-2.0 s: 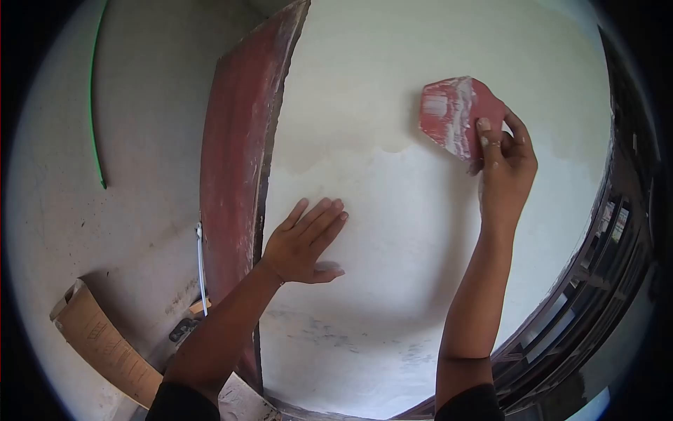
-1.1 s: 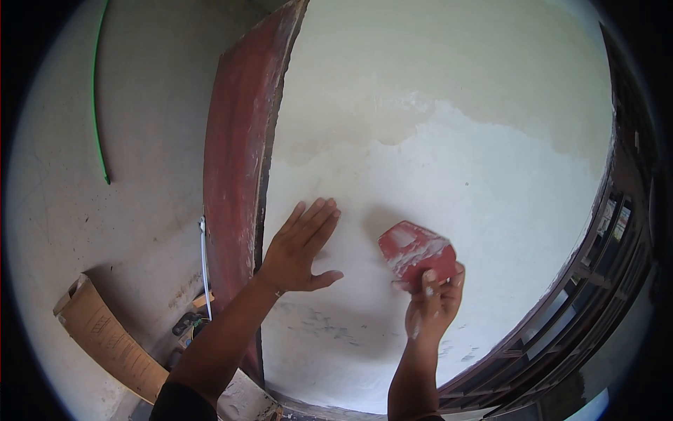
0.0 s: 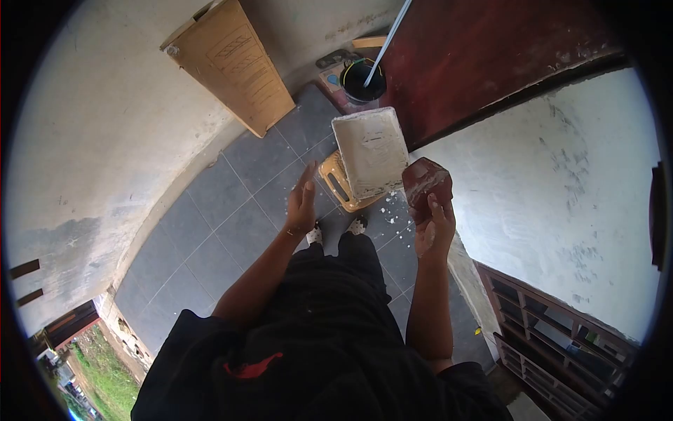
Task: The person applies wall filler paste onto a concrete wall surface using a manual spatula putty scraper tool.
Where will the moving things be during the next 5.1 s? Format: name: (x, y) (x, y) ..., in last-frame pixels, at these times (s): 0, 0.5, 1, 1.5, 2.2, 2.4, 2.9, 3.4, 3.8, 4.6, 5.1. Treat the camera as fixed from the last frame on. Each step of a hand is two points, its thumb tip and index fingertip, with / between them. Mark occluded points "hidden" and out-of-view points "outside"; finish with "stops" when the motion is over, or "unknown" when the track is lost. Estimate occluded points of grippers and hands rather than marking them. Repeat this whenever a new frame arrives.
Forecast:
red plastic putty scraper: (427, 186) (393, 179) (393, 138) (382, 153) (371, 173) (366, 177) (362, 180) (361, 179) (363, 180) (379, 181) (422, 172)
left hand: (309, 180)/(310, 163) (321, 183)/(324, 185) (328, 170)/(336, 177) unknown
right hand: (431, 196)/(434, 183) (395, 181)/(400, 181) (396, 145)/(395, 139) (380, 162)/(380, 152) (375, 175)/(377, 176) (370, 178)/(370, 179) (367, 179)/(367, 180) (366, 179)/(367, 180) (369, 177)/(370, 180) (384, 185)/(383, 179) (447, 174)/(428, 161)

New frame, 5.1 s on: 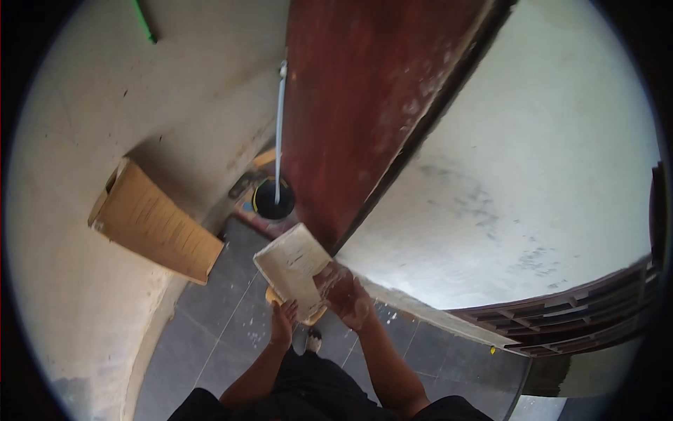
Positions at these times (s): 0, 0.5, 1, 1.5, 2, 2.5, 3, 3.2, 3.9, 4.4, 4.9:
red plastic putty scraper: (335, 286) (572, 168) hidden hidden hidden hidden hidden hidden hidden hidden hidden
left hand: (270, 299)/(292, 298) (519, 188)/(490, 110) (593, 152)/(624, 115) (586, 153)/(616, 116) (592, 151)/(614, 115) (590, 148)/(615, 116) (591, 146)/(614, 115) stops
right hand: (359, 277)/(338, 273) (593, 206)/(577, 172) unknown

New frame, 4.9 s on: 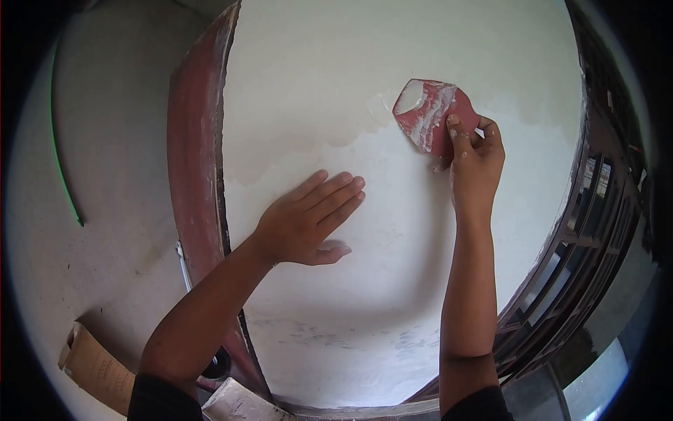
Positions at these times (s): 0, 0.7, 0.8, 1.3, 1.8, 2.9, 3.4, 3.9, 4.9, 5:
red plastic putty scraper: (434, 116) (462, 141) (455, 128) (444, 109) (404, 121) (445, 144) (452, 144) (463, 141) (443, 127) (448, 120)
right hand: (454, 118)/(461, 123) (477, 143)/(480, 146) (473, 133)/(475, 137) (467, 116)/(472, 121) (428, 123)/(435, 126) (462, 141)/(466, 144) (468, 142)/(471, 146) (479, 143)/(479, 148) (458, 124)/(463, 129) (467, 125)/(471, 130)

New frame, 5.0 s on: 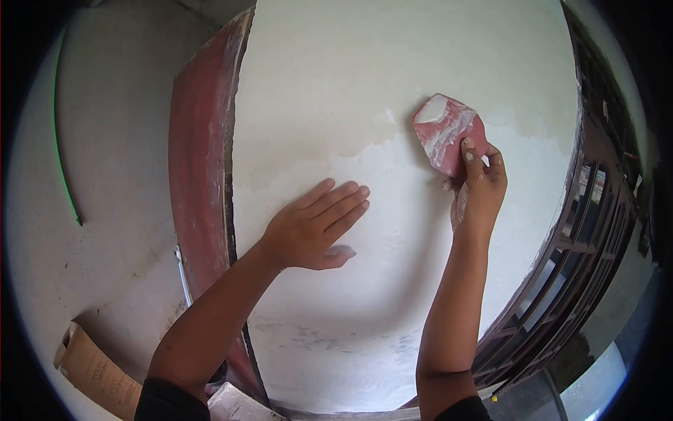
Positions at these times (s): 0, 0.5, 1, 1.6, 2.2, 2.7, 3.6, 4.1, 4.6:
red plastic putty scraper: (450, 133) (459, 144) (427, 207) (449, 139) (455, 139) (451, 126) (473, 149) (485, 158) (458, 274)
left hand: (348, 245)/(362, 205) (349, 245)/(361, 204) (349, 244)/(362, 204) (345, 245)/(361, 205) (343, 245)/(359, 206) (342, 244)/(360, 205) (346, 244)/(360, 206) (346, 243)/(361, 204) (314, 343)/(301, 299)
right hand: (468, 138)/(471, 143) (462, 171)/(459, 142) (443, 232)/(445, 202) (465, 139)/(469, 146) (475, 141)/(476, 147) (470, 131)/(471, 138) (489, 154)/(486, 156) (500, 162)/(497, 167) (469, 280)/(464, 268)

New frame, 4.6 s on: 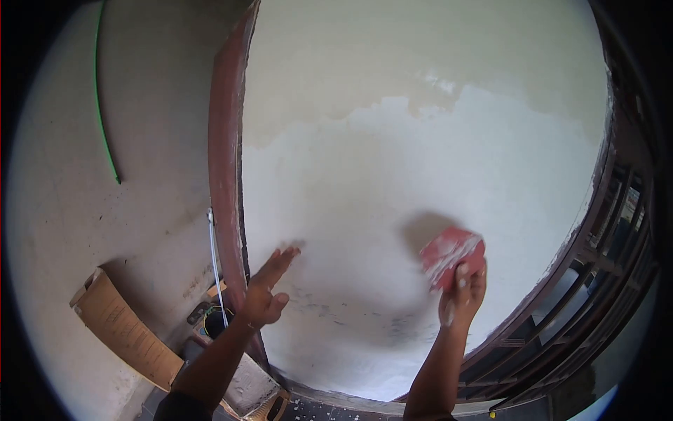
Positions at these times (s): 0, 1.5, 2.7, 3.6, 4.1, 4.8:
red plastic putty scraper: (453, 257) (260, 388) (241, 402) (237, 398) (243, 397) (237, 379)
left hand: (288, 295)/(289, 253) (174, 408)/(192, 414) (216, 404)/(231, 408) (215, 405)/(232, 408) (212, 403)/(230, 409) (190, 396)/(209, 402)
right hand: (463, 265)/(462, 253) (262, 387)/(264, 386) (243, 401)/(245, 400) (239, 397)/(240, 395) (244, 393)/(244, 392) (245, 368)/(238, 370)

